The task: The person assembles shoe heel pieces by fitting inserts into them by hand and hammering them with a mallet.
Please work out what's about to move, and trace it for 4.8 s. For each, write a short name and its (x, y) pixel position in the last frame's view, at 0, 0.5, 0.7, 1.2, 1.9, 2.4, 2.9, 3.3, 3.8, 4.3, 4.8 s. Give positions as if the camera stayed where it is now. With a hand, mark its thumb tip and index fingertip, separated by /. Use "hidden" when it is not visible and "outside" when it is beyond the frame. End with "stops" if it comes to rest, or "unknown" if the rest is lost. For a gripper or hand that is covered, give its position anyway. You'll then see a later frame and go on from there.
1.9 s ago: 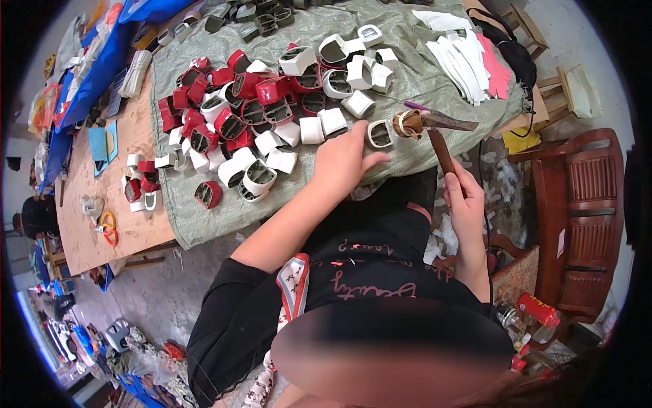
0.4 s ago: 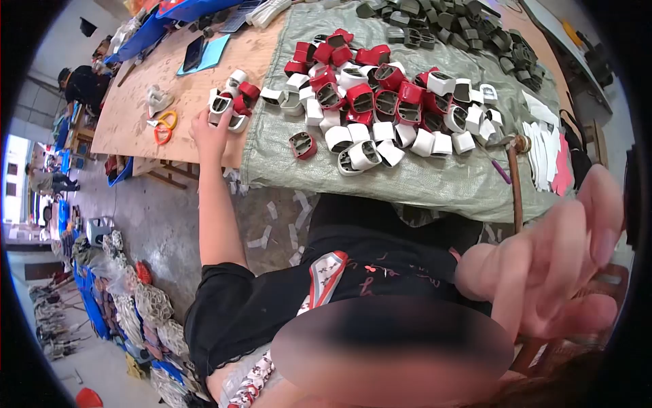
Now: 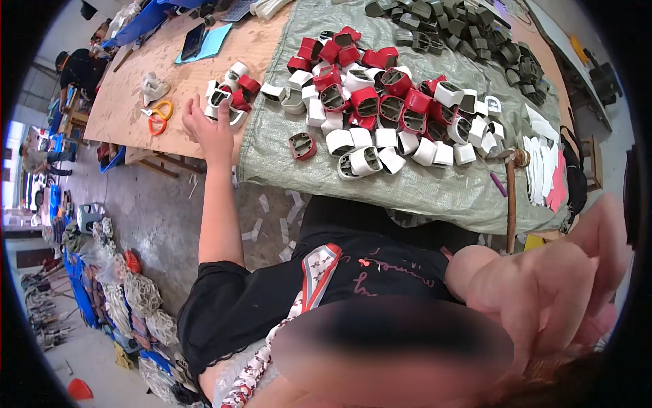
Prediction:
low white heel piece: (272, 92) (272, 92) (277, 90) (280, 81) (433, 190) (442, 203) (433, 190) (264, 98) (264, 105) (264, 110) (264, 110)
white wrapped heel piece: (292, 101) (292, 101) (292, 101) (292, 101) (292, 101) (292, 101) (292, 101) (292, 101) (292, 99) (372, 145) (441, 191)
left hand: (223, 100)/(197, 97) (274, 99)/(262, 83) (284, 95)/(269, 81) (291, 95)/(273, 69) (429, 200)/(440, 178) (428, 207)/(445, 194) (412, 199)/(430, 178) (269, 106)/(261, 99) (296, 108)/(282, 91) (357, 144)/(356, 126) (432, 198)/(438, 181)
right hand: (540, 266)/(569, 229) (594, 268)/(583, 175) (603, 242)/(583, 150) (516, 162)/(489, 126) (440, 203)/(444, 185) (448, 207)/(454, 193) (424, 204)/(437, 176) (419, 198)/(435, 159) (413, 205)/(420, 172) (422, 199)/(439, 165) (442, 203)/(449, 181)

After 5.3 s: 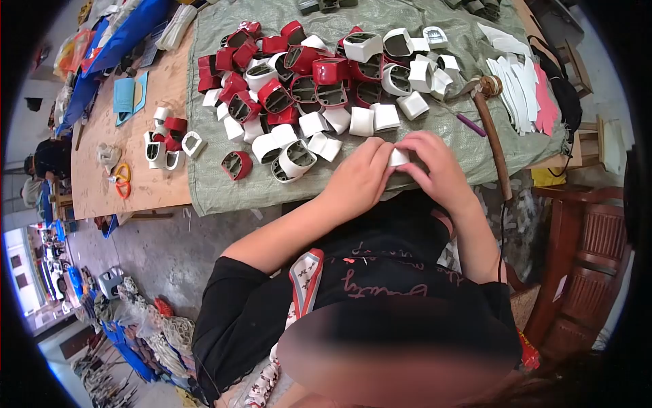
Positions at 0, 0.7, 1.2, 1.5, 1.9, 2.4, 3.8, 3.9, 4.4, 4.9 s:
white wrapped heel piece: (398, 158) (399, 159) (398, 162) (397, 162) (402, 165) (416, 173) (405, 152) (404, 151) (400, 153) (409, 159)
left hand: (389, 171)/(390, 148) (393, 172)/(396, 151) (391, 176)/(393, 156) (389, 178)/(391, 156) (389, 178)/(398, 159) (397, 185)/(410, 170) (395, 159)/(399, 135) (393, 158)/(396, 137) (393, 160)/(393, 138) (398, 174)/(407, 135)
right hand: (406, 167)/(401, 140) (405, 171)/(396, 128) (408, 176)/(396, 131) (413, 174)/(410, 127) (414, 175)/(416, 137) (424, 180)/(442, 176) (419, 154)/(427, 119) (419, 157)/(424, 122) (413, 166)/(412, 135) (414, 177)/(418, 140)

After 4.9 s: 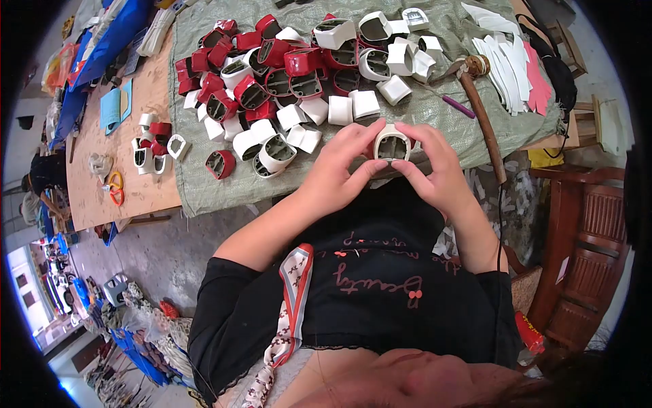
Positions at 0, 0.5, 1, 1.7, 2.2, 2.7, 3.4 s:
white wrapped heel piece: (391, 146) (390, 145) (394, 154) (396, 158) (405, 133) (400, 137) (401, 147)
left hand: (379, 162)/(386, 121) (376, 159)/(379, 130) (383, 166)/(385, 134) (380, 170)/(387, 132) (350, 149)/(344, 97) (165, 19)/(157, 15) (181, 12)/(180, 1)
right hand: (396, 164)/(397, 126) (396, 160)/(392, 123) (392, 180)/(401, 129) (396, 178)/(402, 139) (399, 144)/(398, 114) (390, 146)/(411, 124) (389, 155)/(418, 140)

